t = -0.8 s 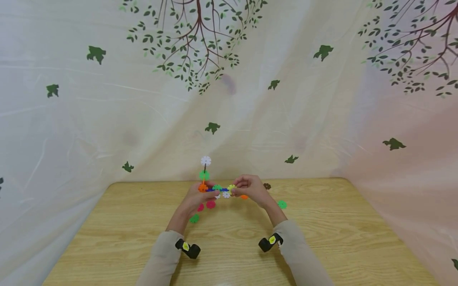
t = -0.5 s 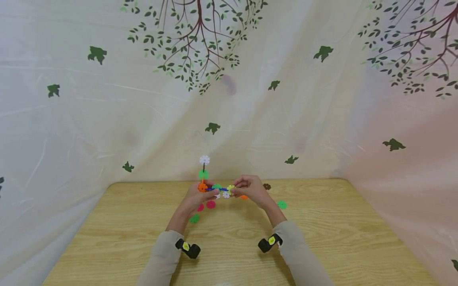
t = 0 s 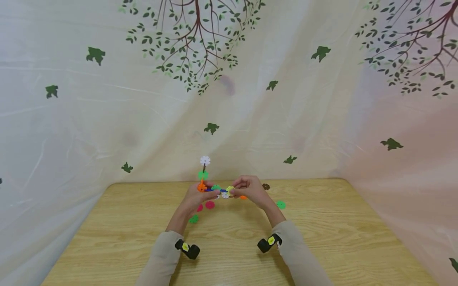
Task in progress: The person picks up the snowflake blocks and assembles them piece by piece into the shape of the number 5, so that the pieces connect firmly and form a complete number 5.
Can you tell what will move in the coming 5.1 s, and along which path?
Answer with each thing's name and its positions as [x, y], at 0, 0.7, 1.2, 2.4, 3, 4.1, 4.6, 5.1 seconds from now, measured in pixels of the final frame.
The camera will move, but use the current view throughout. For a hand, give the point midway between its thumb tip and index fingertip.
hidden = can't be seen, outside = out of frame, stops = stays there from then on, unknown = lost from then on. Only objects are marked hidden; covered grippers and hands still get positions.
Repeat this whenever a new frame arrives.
multicolored snowflake block assembly: [205, 186] [205, 187] [206, 186] [211, 174] [212, 177] stops
yellow snowflake block: [230, 189] [230, 190] [229, 188] [222, 194] stops
left hand: [218, 189] [219, 191] [219, 190] [216, 180] [217, 182] stops
right hand: [231, 189] [231, 190] [231, 187] [225, 193] [225, 193] [257, 193] [278, 200] [281, 204]

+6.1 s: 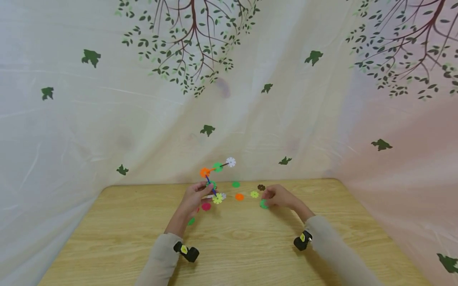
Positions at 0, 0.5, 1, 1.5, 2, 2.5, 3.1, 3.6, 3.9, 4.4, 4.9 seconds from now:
green snowflake block: [263, 204] [242, 196] [226, 193] [222, 192] [221, 194] stops
left hand: [214, 185] [213, 185] [212, 184] [212, 184] [213, 184] [212, 181] [211, 176] [210, 174] [210, 173] [211, 175] [214, 175]
right hand: [264, 202] [243, 195] [228, 193] [225, 193] [223, 195] stops

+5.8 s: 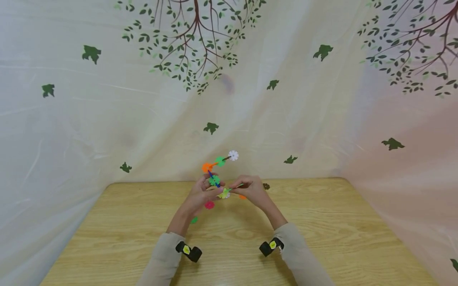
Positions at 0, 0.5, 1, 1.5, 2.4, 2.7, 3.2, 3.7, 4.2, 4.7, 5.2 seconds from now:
orange snowflake block: [243, 198] [243, 198] [243, 198] [243, 198] [243, 196] [241, 195] [234, 186] [233, 186] stops
right hand: [230, 189] [231, 190] [238, 190] [244, 196] [243, 196] [242, 192] [236, 184] stops

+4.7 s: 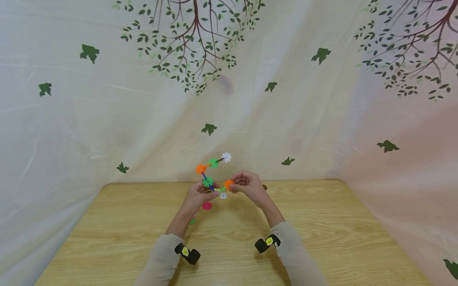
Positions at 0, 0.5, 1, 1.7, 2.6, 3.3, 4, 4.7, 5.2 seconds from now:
right hand: [231, 184] [230, 183] [230, 185] [230, 188] [230, 186] [228, 185] [239, 189] [257, 193] [258, 196]

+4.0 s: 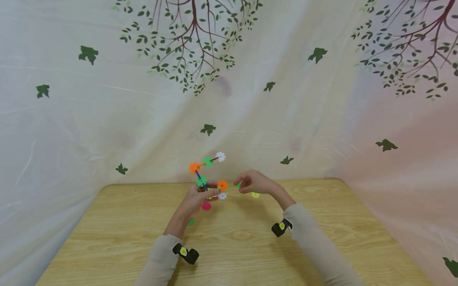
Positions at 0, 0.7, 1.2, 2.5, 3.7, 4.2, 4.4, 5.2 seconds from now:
yellow snowflake block: [255, 195] [255, 194] [256, 196] [228, 182] stops
right hand: [238, 189] [256, 193] [257, 196] [230, 182] stops

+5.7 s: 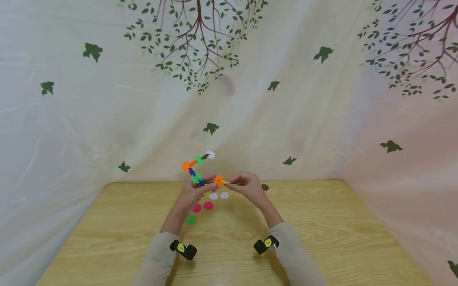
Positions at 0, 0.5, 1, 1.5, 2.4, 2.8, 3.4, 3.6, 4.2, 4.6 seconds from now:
white snowflake block: [225, 195] [225, 195] [225, 195] [225, 195] [227, 200] [228, 189] [229, 185] stops
right hand: [228, 185] [228, 188] [230, 195] [227, 196] [227, 198] [229, 187] [230, 184] stops

